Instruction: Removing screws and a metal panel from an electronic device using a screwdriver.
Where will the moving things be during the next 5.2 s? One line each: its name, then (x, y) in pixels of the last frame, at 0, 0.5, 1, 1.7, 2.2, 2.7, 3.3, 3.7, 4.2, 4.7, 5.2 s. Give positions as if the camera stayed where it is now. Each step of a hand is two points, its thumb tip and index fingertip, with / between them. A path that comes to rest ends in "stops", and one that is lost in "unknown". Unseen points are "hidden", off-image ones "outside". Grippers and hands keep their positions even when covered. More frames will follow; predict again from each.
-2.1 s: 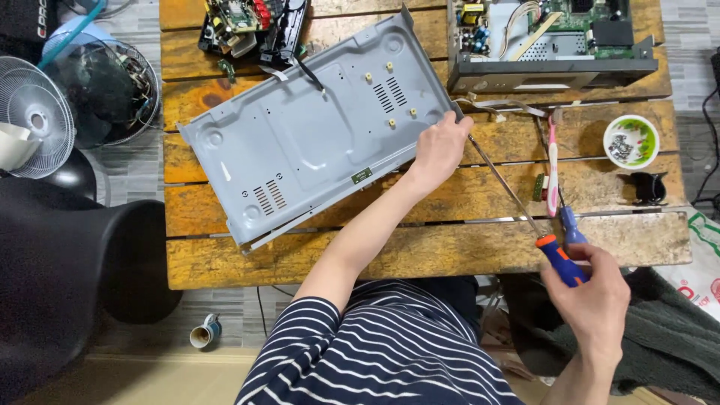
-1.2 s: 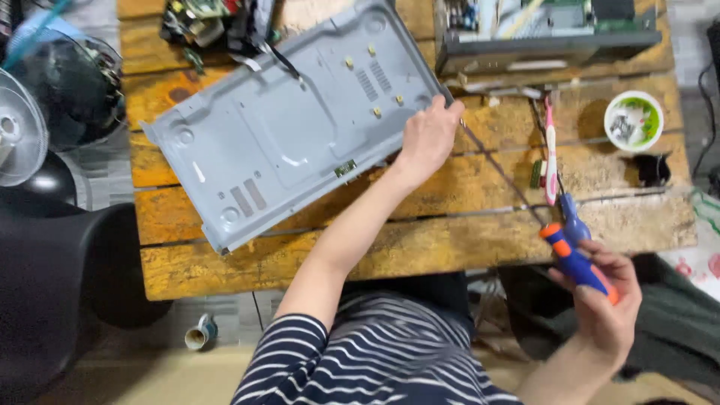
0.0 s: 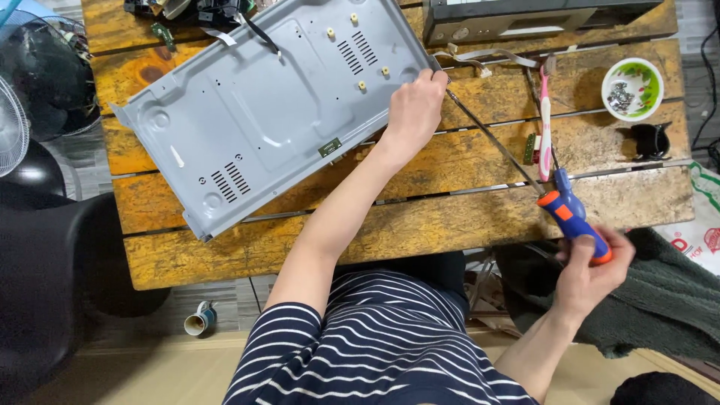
left hand: (414, 96)/(433, 94) (416, 95)/(432, 94) (419, 92)/(434, 93) (422, 89)/(433, 91) (416, 91)/(431, 93) (415, 95)/(431, 93) (414, 94)/(431, 88) (413, 94)/(431, 91) (412, 91)/(428, 80) (412, 95)/(427, 85) (420, 83)/(427, 86)
right hand: (588, 238)/(600, 230) (577, 240)/(614, 229) (592, 230)/(602, 231) (598, 223)/(609, 225) (600, 231)/(603, 228) (602, 230)/(612, 229) (577, 229)/(608, 220) (575, 241)/(626, 224) (580, 237)/(619, 224) (588, 227)/(614, 218) (572, 231)/(585, 223)

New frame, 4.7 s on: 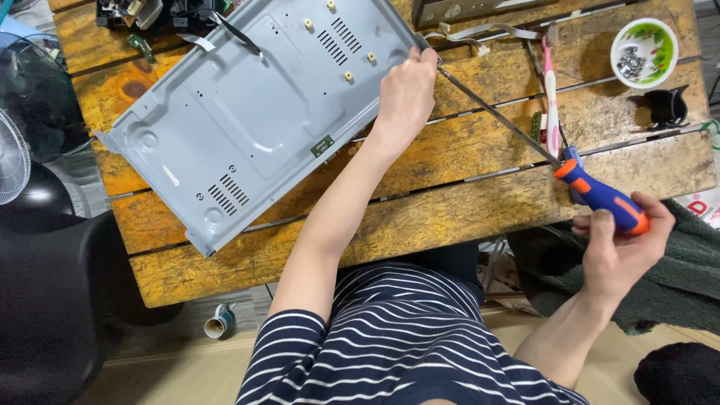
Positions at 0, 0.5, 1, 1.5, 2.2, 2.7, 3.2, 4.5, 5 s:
long screwdriver with blue and orange handle: (557, 162) (545, 168) (548, 167) (544, 169) (553, 167) (553, 163) (549, 165) (544, 161) (543, 164)
left hand: (407, 83)/(422, 71) (415, 69)/(422, 72) (410, 74)/(420, 75) (414, 70)/(420, 71) (412, 72)/(420, 62) (414, 69)/(421, 68) (412, 71)/(421, 67) (411, 71)/(419, 68) (410, 64)/(417, 69)
right hand: (605, 209)/(633, 199) (588, 214)/(601, 204) (615, 211)/(612, 211) (605, 214)/(596, 216) (598, 232)/(638, 215) (626, 217)/(634, 202) (605, 216)/(617, 200) (593, 206)/(608, 197) (575, 210)/(599, 202)

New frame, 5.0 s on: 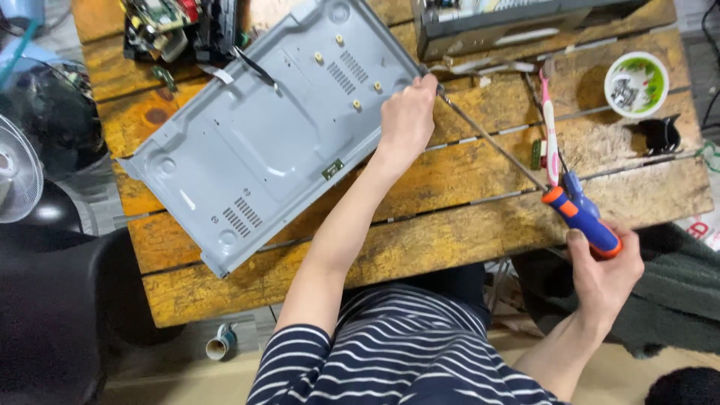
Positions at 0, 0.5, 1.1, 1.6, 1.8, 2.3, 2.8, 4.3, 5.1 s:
right hand: (578, 233)/(601, 226) (579, 235)/(599, 219) (578, 246)/(615, 224) (610, 228)/(598, 224) (588, 257)/(604, 234) (573, 242)/(601, 214) (587, 236)/(625, 214) (594, 230)/(625, 214) (615, 219)/(610, 216)

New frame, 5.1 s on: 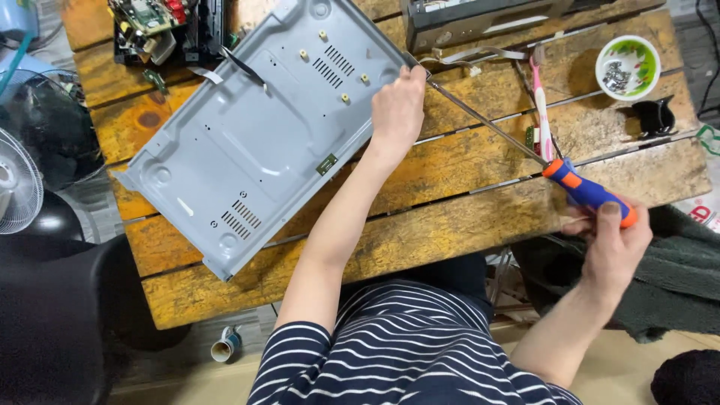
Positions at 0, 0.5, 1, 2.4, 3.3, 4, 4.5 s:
right hand: (613, 201)/(609, 199) (611, 191)/(626, 190) (626, 194)/(620, 191) (604, 205)/(608, 198) (589, 211)/(608, 199) (592, 206)/(597, 202) (596, 198)/(598, 191)

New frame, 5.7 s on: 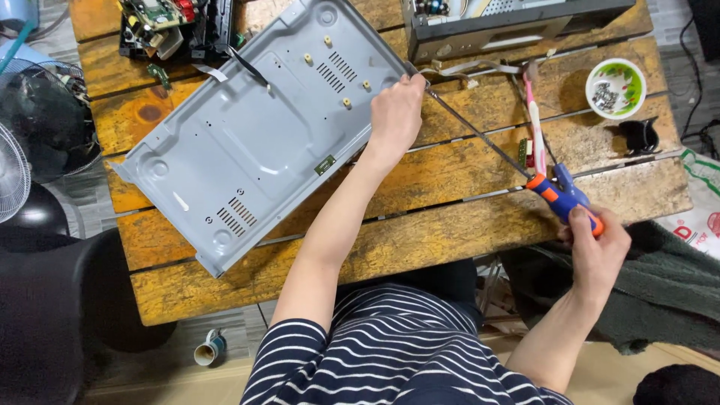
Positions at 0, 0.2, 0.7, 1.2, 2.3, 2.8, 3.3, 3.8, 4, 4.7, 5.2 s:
long screwdriver with blue and orange handle: (528, 175) (532, 174) (527, 174) (529, 173) (687, 172) (693, 161) (680, 161) (667, 161) stops
white and green bowl of screws: (615, 89) (615, 89) (615, 89) (615, 89) (615, 89) (623, 90) (595, 96) (575, 97) stops
left hand: (404, 93)/(412, 96) (402, 91)/(411, 97) (413, 88)/(414, 88) (406, 93)/(413, 98) (453, 88)/(438, 73) (588, 96)/(603, 95) (568, 98)/(559, 87) (540, 72)/(547, 88) (542, 78)/(544, 89) (556, 75)/(552, 86) (567, 92)/(563, 94)
right hand: (579, 210)/(578, 209) (594, 201)/(581, 206) (575, 211)/(580, 203) (562, 210)/(574, 191) (684, 235)/(654, 225) (678, 221)/(655, 213) (673, 218)/(664, 206) (668, 218)/(656, 207) stops

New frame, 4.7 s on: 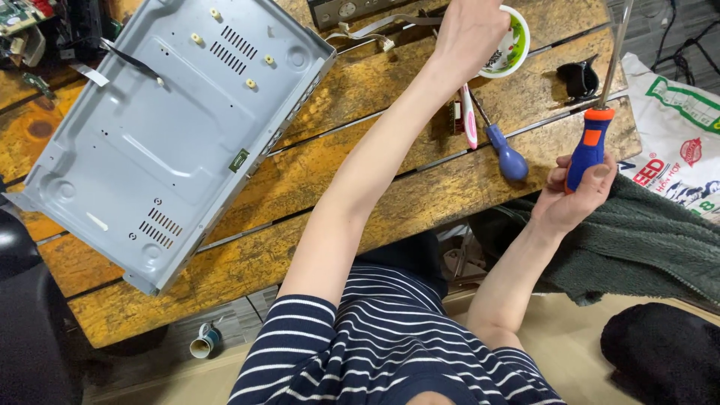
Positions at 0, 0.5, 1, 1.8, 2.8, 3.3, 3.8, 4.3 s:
long screwdriver with blue and orange handle: (603, 102) (601, 103) (597, 102) (593, 101) (576, 186) (466, 191) (462, 191) (459, 201)
small metal screw: hidden hidden hidden hidden hidden (366, 73) (357, 77) (364, 94)
left hand: (486, 17)/(484, 31) (499, 37)/(494, 39) (500, 52)/(505, 38) (503, 6)/(515, 3) (443, 43)/(450, 31) (357, 70)/(369, 64) (350, 75)/(362, 68) (361, 85)/(370, 80)
right hand: (606, 167)/(602, 154) (604, 167)/(600, 154) (602, 166)/(595, 155) (600, 165)/(592, 153) (539, 233)/(542, 203) (475, 227)/(486, 211) (471, 224)/(486, 210) (468, 230)/(479, 212)

